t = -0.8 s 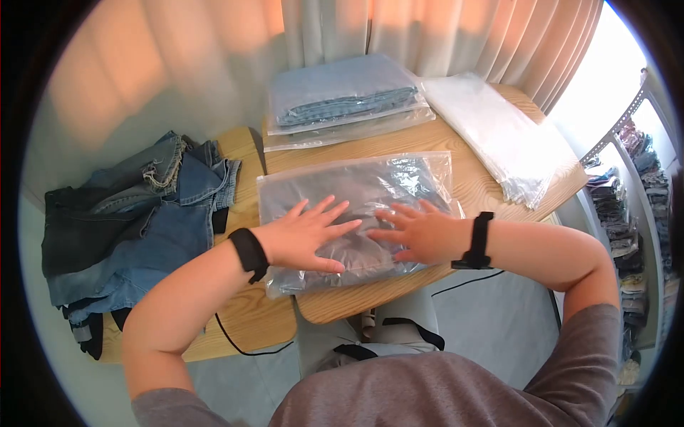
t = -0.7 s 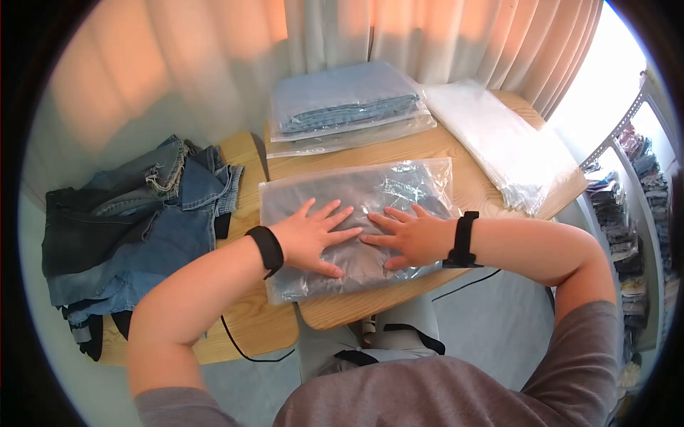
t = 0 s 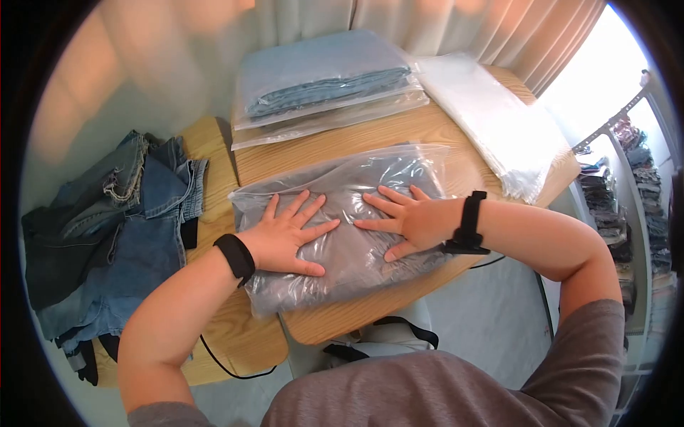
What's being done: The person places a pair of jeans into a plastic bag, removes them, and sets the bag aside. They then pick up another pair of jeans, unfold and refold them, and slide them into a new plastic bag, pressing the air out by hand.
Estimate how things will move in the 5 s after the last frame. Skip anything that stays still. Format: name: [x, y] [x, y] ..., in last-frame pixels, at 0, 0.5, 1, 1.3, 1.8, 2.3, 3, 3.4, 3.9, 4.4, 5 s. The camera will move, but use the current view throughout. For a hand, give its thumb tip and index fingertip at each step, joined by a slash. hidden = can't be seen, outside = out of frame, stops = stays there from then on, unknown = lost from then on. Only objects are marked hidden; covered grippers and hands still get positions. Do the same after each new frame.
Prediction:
clear plastic bag with folded jeans: [344, 227] [353, 229] [343, 230] [340, 229] [327, 238] [334, 232] [334, 221] [344, 216] [340, 219] [348, 240] [325, 254]
right hand: [388, 261]/[359, 224] [413, 258]/[406, 227] [413, 253]/[401, 220] [425, 237]/[424, 207] [247, 185]/[254, 177] [232, 177]/[236, 172] [432, 137]/[429, 135] [453, 149]/[446, 136] [446, 258]/[443, 229] [455, 285]/[458, 257] [432, 248]/[433, 228]

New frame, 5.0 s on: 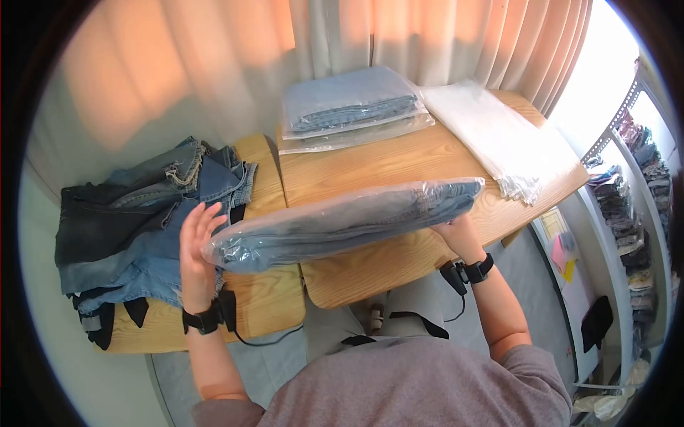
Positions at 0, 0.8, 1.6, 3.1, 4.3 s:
clear plastic bag with folded jeans: [344, 224] [374, 227] [375, 232] [377, 230] [382, 235]
left hand: [226, 243]/[221, 214] [296, 228]/[304, 237] [292, 270]/[283, 257] [300, 228]/[303, 216] [298, 269]/[299, 250]
right hand: [426, 220]/[427, 205] [455, 214]/[456, 222] [471, 258]/[478, 233] [461, 235]/[458, 219] [469, 255]/[464, 246]

